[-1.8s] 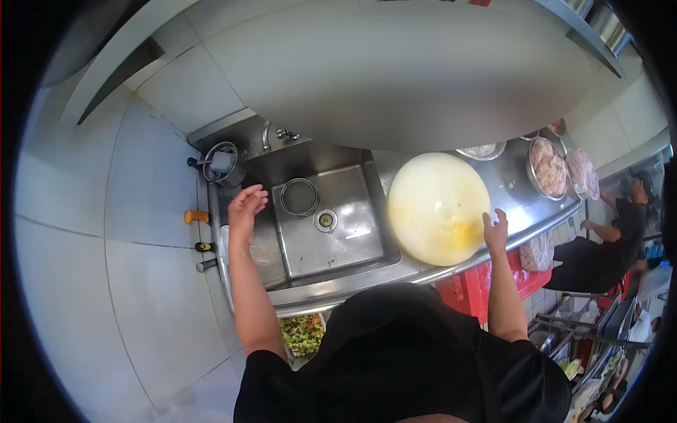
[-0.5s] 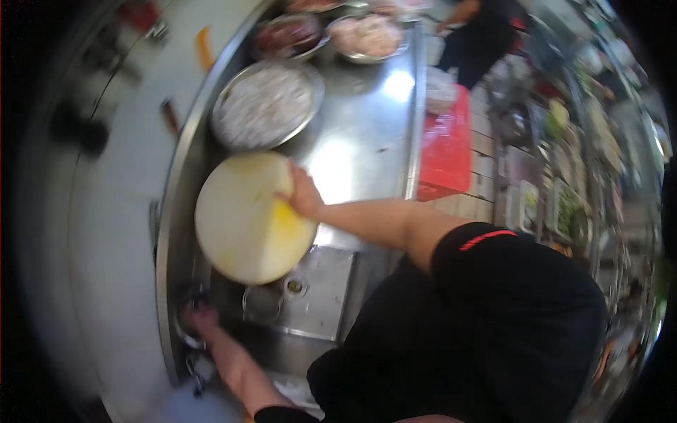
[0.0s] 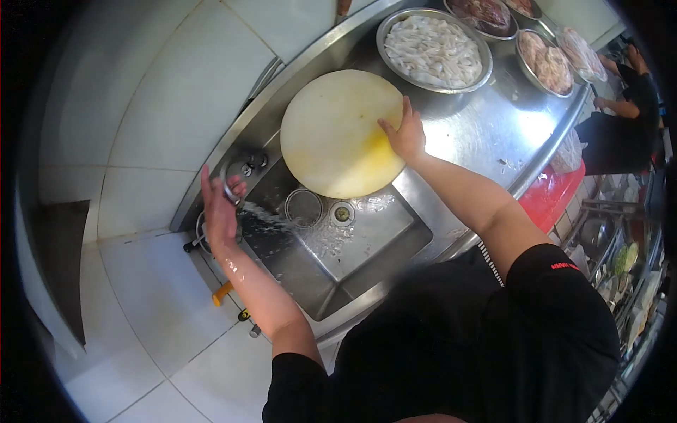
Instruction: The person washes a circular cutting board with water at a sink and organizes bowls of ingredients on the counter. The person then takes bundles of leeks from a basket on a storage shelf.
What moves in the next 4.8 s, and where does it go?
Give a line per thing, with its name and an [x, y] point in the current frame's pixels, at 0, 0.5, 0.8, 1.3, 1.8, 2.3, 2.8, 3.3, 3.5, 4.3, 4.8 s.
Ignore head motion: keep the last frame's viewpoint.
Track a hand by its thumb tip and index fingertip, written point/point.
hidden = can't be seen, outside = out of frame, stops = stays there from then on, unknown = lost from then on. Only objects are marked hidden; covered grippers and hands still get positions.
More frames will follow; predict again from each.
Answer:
round white cutting board: [344, 134] [341, 136] [346, 135] [350, 132] [356, 126] stops
chrome swivel faucet: [227, 180] [250, 145] [246, 150] stops
left hand: [219, 177]/[217, 166] [272, 159]/[257, 167] [306, 164]/[298, 169] [313, 168]/[298, 167] [328, 170]/[309, 171] [329, 167]/[310, 167] [329, 168]/[309, 168] [331, 166]/[310, 170] [329, 167]/[314, 169] [329, 167]/[309, 168] [332, 164]/[312, 154]
right hand: [383, 123]/[411, 98] [378, 114]/[394, 86] [341, 113]/[345, 86] [356, 129]/[354, 101] [291, 144]/[286, 124] [349, 97]/[354, 71] [357, 144]/[354, 115] [342, 113]/[348, 87] [318, 145]/[307, 121] [394, 160]/[391, 133] [411, 134]/[423, 108]

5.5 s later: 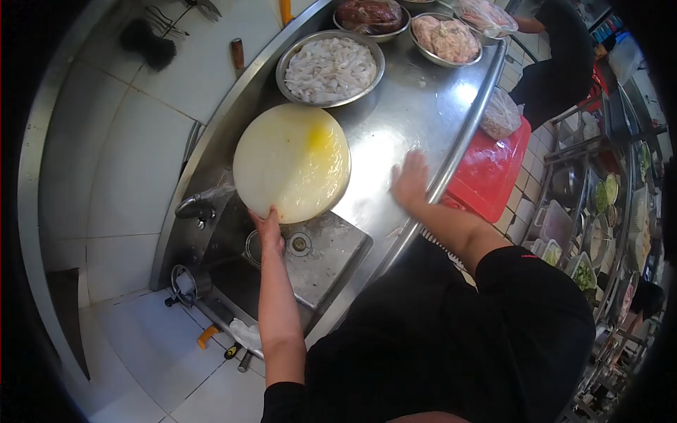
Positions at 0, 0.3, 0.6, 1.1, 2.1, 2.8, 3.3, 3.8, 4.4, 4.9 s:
round white cutting board: [292, 163] [292, 164] [290, 166] [288, 171] [286, 173] [287, 171] [289, 169] [288, 171] [287, 175] [287, 177]
left hand: [276, 206]/[253, 202] [274, 207]/[254, 202] [273, 209]/[255, 207] [269, 212]/[256, 212] [270, 210]/[256, 213] [268, 211]/[255, 217] stops
right hand: [396, 168]/[414, 152] [350, 235]/[343, 216] [427, 113]/[433, 107] [395, 120]/[397, 103] [380, 185]/[370, 172] [438, 36]/[466, 30] [434, 32]/[443, 15] [436, 42]/[433, 33] [389, 27]/[393, 14] [366, 22]/[362, 1]

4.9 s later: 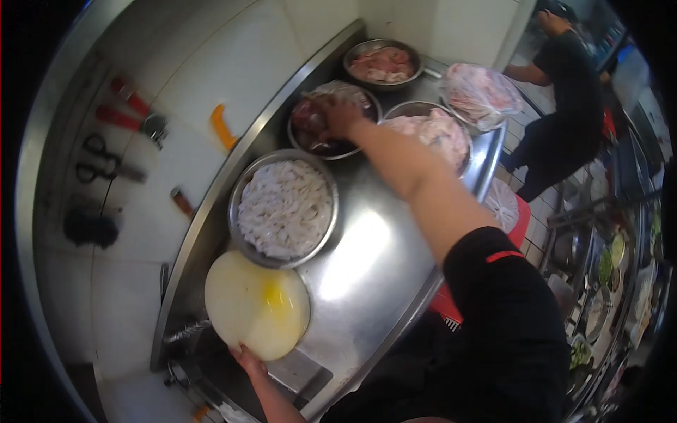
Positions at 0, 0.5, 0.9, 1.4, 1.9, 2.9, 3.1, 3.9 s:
right hand: [323, 135]/[317, 101] [335, 136]/[336, 105] [340, 146]/[350, 113] [453, 177]/[464, 160] [364, 272]/[364, 244] [343, 135]/[356, 113] [337, 137]/[358, 106] [349, 169]/[355, 149]

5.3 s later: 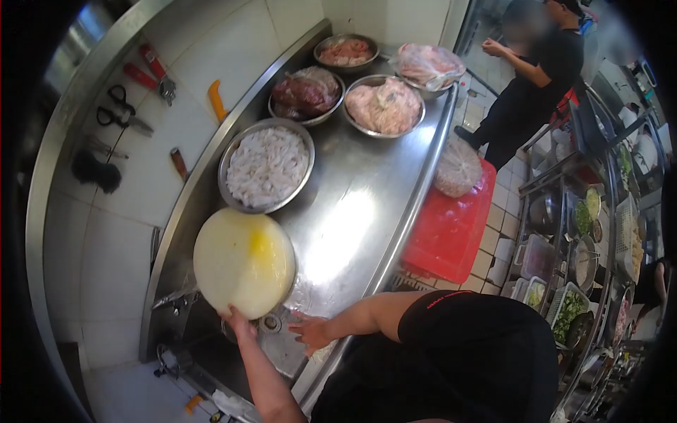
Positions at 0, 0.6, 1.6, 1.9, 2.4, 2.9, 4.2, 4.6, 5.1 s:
round white cutting board: [243, 263] [244, 263] [244, 266] [242, 266] [246, 259] [257, 267] [322, 248] stops
left hand: [229, 304]/[221, 308] [231, 305]/[222, 309] [239, 313]/[229, 306] [236, 316]/[230, 308] [208, 284]/[206, 279] [230, 304]/[226, 300] [313, 327]/[309, 314] [172, 332]/[183, 315] [157, 312]/[167, 300]
right hand: [311, 353]/[296, 338] [392, 166]/[404, 152] [315, 374]/[301, 363] [277, 361]/[275, 354] [283, 264]/[275, 240] [216, 300]/[208, 283] [264, 293]/[260, 274] [327, 247]/[335, 218] [244, 323]/[248, 321]

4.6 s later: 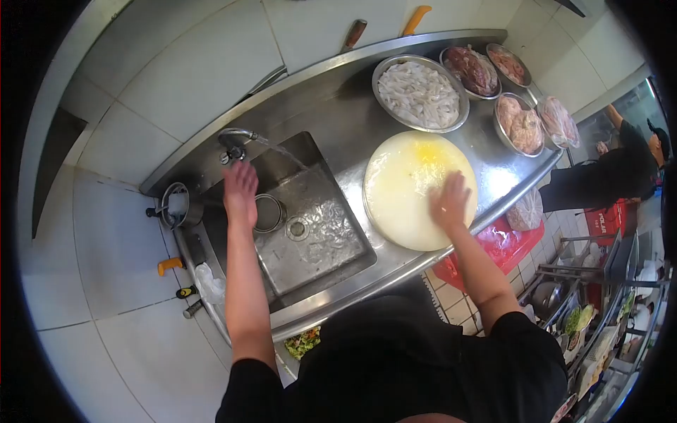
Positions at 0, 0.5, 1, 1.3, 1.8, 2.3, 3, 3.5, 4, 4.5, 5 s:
left hand: [225, 171]/[244, 163] [221, 141]/[240, 138] [255, 180]/[266, 177] [225, 163]/[226, 159] [224, 151]/[228, 155] [239, 172]/[227, 164] [290, 202]/[277, 197] [340, 170]/[330, 158] [319, 168]/[319, 163] [262, 261]/[259, 251] [280, 289]/[275, 280]
right hand: [433, 190]/[454, 173] [303, 209]/[306, 210] [251, 164]/[257, 180] [398, 158]/[394, 154] [338, 186]/[352, 165] [457, 248]/[456, 240] [433, 375]/[430, 376] [473, 356]/[473, 358] [510, 321]/[509, 322] [458, 123]/[458, 129] [453, 118]/[450, 117]

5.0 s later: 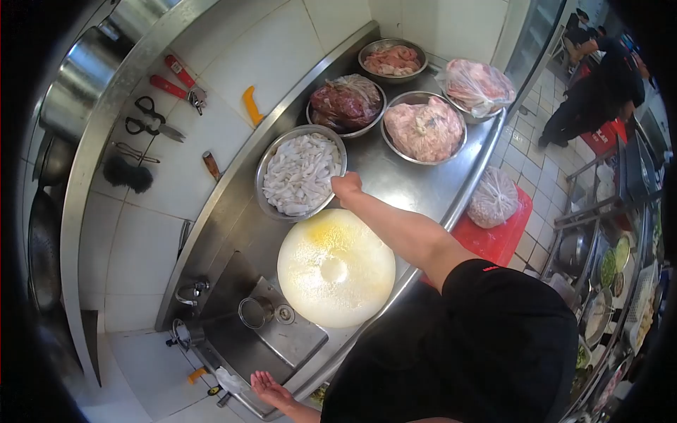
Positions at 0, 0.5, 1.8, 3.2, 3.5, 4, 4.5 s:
steel bowl with bagged pink meat: [477, 89] [477, 89] [477, 89] [491, 107] [490, 101] [467, 82] [452, 79]
left hand: [253, 381]/[253, 374] [254, 351]/[254, 346] [264, 312]/[264, 306] [290, 270]/[273, 270] stops
right hand: [335, 180]/[336, 177] [347, 174]/[346, 173] [492, 234]/[492, 234] [496, 129]/[491, 128] [501, 123]/[494, 121] [479, 101]/[475, 102] [482, 96]/[482, 96]

